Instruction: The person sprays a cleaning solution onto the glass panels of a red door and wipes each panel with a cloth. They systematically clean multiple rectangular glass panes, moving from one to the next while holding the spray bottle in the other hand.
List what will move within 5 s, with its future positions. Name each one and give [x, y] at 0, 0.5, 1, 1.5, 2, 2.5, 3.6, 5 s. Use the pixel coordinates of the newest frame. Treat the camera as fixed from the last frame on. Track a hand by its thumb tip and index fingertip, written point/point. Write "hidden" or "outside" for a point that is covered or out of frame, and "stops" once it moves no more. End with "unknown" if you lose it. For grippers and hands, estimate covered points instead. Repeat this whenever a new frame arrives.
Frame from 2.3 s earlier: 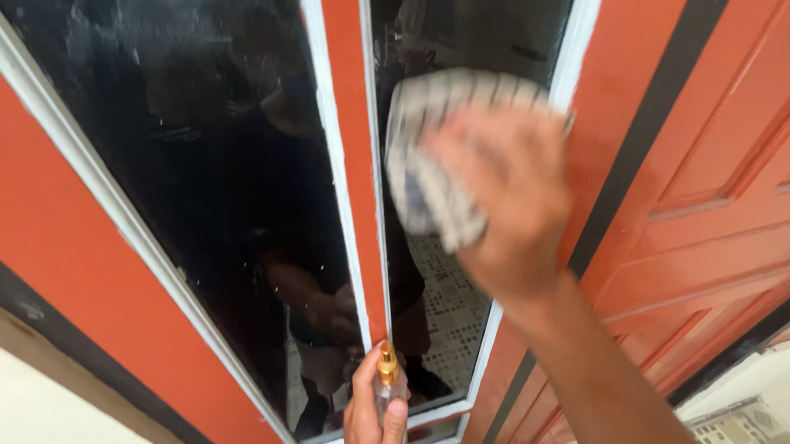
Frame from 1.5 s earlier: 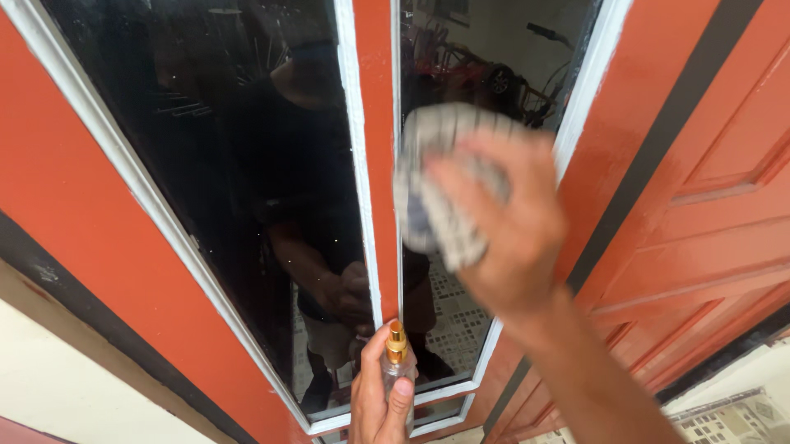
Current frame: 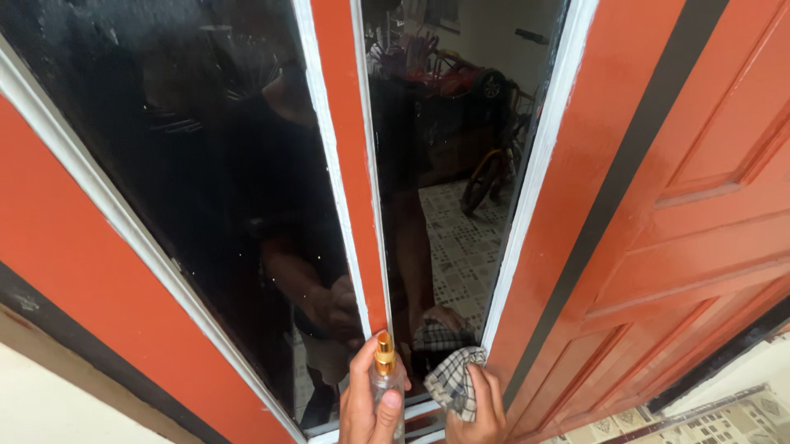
clear spray bottle with gold nozzle: [388, 385] [386, 383] [386, 382] [390, 376] [389, 381] [380, 383] [442, 370] [422, 365]
checkered cloth: [453, 380] [489, 214] [458, 323] [485, 186] [431, 65] [431, 371] hidden hidden
left hand: [391, 390]/[377, 336] [390, 388]/[376, 336] [387, 385]/[374, 335] [398, 382]/[378, 327] [394, 392]/[380, 331] [387, 386]/[367, 332] [454, 365]/[424, 319] [431, 352]/[398, 316]
right hand: [461, 401]/[470, 361] [495, 234]/[518, 189] [468, 341]/[481, 301] [497, 225]/[519, 160] [428, 84]/[439, 29] [425, 382]/[417, 359] [422, 418]/[424, 396] [421, 410]/[425, 383]

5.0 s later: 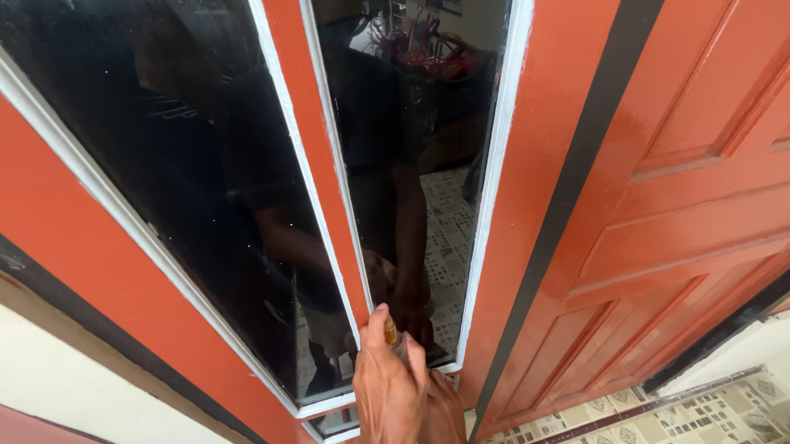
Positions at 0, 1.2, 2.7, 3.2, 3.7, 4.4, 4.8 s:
clear spray bottle with gold nozzle: [399, 349] [437, 348] [358, 361] [353, 361] [359, 360] [356, 376] [357, 416]
checkered cloth: hidden hidden [407, 255] [426, 360] [430, 312] [400, 309] [410, 373]
left hand: [409, 338]/[377, 306] [440, 335]/[431, 306] [376, 358]/[340, 327] [371, 361]/[336, 327] [378, 361]/[344, 328] [373, 376]/[345, 335] [373, 414]/[341, 373]
right hand: [406, 387]/[410, 363] [443, 363]/[432, 340] [414, 270]/[422, 247] [428, 367]/[444, 342] [438, 328]/[448, 301] [402, 317]/[404, 299] [410, 378]/[412, 363]

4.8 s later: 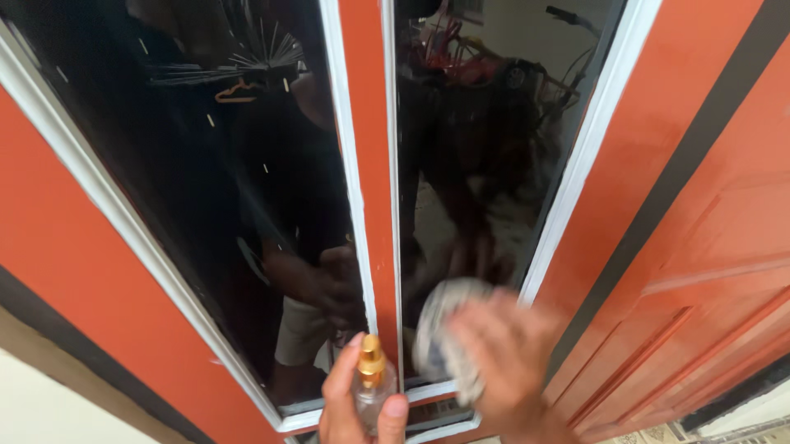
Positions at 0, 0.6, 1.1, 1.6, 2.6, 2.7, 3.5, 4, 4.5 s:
clear spray bottle with gold nozzle: [374, 395] [373, 428] [370, 433] [367, 410] [381, 403] [382, 407] [376, 405] [360, 396] [372, 402]
checkered cloth: [448, 331] [439, 397] [431, 362] [426, 387] [443, 330] [445, 366] [430, 338] [406, 329] [396, 266]
left hand: [397, 390]/[352, 339] [394, 435]/[357, 365] [393, 439]/[364, 364] [385, 417]/[359, 353] [402, 407]/[380, 350] [401, 409]/[380, 351] [394, 408]/[370, 347] [378, 406]/[355, 338] [388, 406]/[372, 351]
right hand: [447, 338]/[451, 315] [433, 428]/[435, 392] [449, 377]/[420, 350] [452, 393]/[423, 372] [466, 330]/[441, 316] [457, 359]/[434, 346] [433, 336]/[406, 323] [413, 332]/[390, 318] [409, 264]/[379, 254]

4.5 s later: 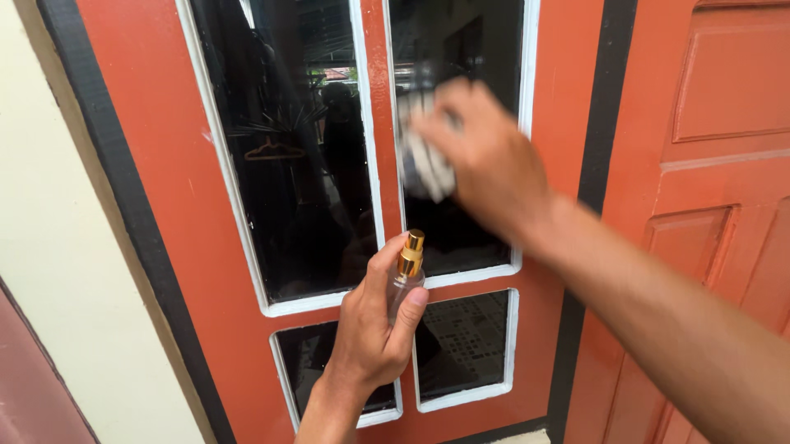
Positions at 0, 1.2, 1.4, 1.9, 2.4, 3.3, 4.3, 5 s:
checkered cloth: [426, 142] [433, 308] [429, 239] [429, 219] [419, 126] [448, 217] [448, 217] [490, 237]
right hand: [437, 145]/[413, 124] [447, 301]/[431, 283] [444, 238]/[424, 212] [436, 225]/[423, 193] [426, 141]/[418, 109] [443, 234]/[427, 205] [443, 224]/[431, 206] [510, 253]/[507, 231]

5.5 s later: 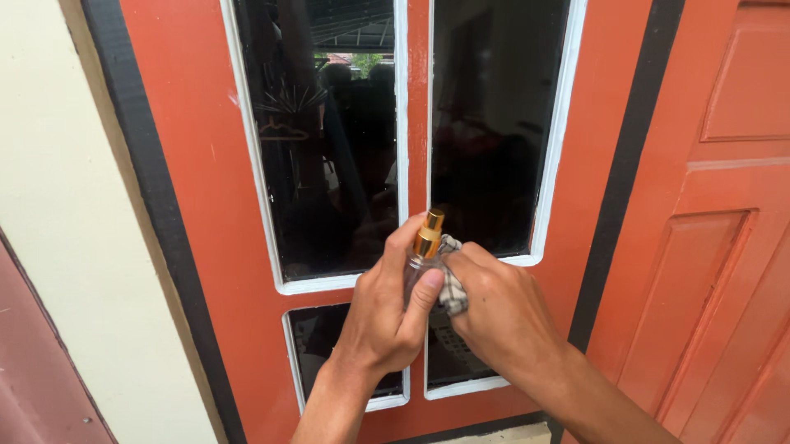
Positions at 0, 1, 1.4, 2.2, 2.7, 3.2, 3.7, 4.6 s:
checkered cloth: [451, 279] [474, 199] [468, 186] [518, 136] [483, 262] [444, 154] [453, 109] [505, 239]
right hand: [456, 291]/[447, 270] [475, 216]/[459, 190] [470, 198]/[453, 181] [544, 165]/[536, 116] [505, 280]/[491, 263] [459, 181]/[446, 134] [475, 135]/[458, 109] [531, 257]/[520, 218]

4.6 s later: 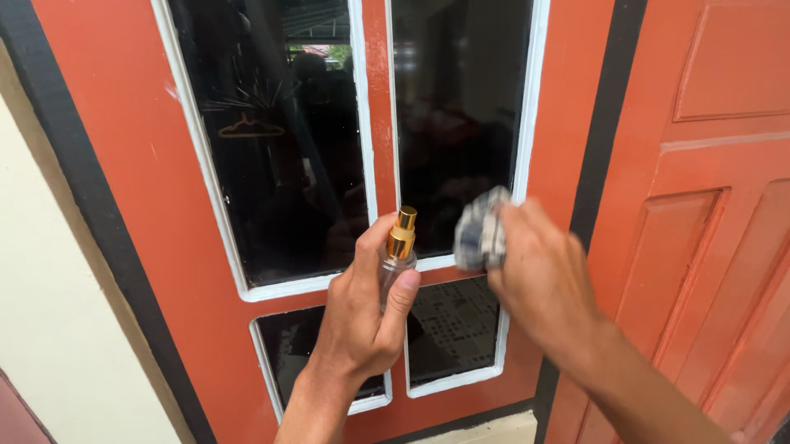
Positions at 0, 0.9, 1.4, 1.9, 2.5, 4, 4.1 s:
clear spray bottle with gold nozzle: [395, 270] [400, 269] [404, 271] [396, 273] [419, 413] [419, 427] [415, 424]
checkered cloth: [481, 231] [468, 254] [421, 31] [454, 263] [506, 398] outside [505, 434]
left hand: [411, 266]/[397, 216] [414, 268]/[401, 216] [420, 271]/[408, 219] [413, 274]/[399, 219] [440, 408]/[402, 346] [458, 434]/[427, 388] [444, 429]/[414, 379]
right hand: [509, 247]/[496, 207] [463, 263]/[449, 239] [465, 31]/[458, 52] [456, 285]/[425, 261] [516, 414]/[509, 363] [496, 425]/[493, 398] [506, 416]/[505, 390]

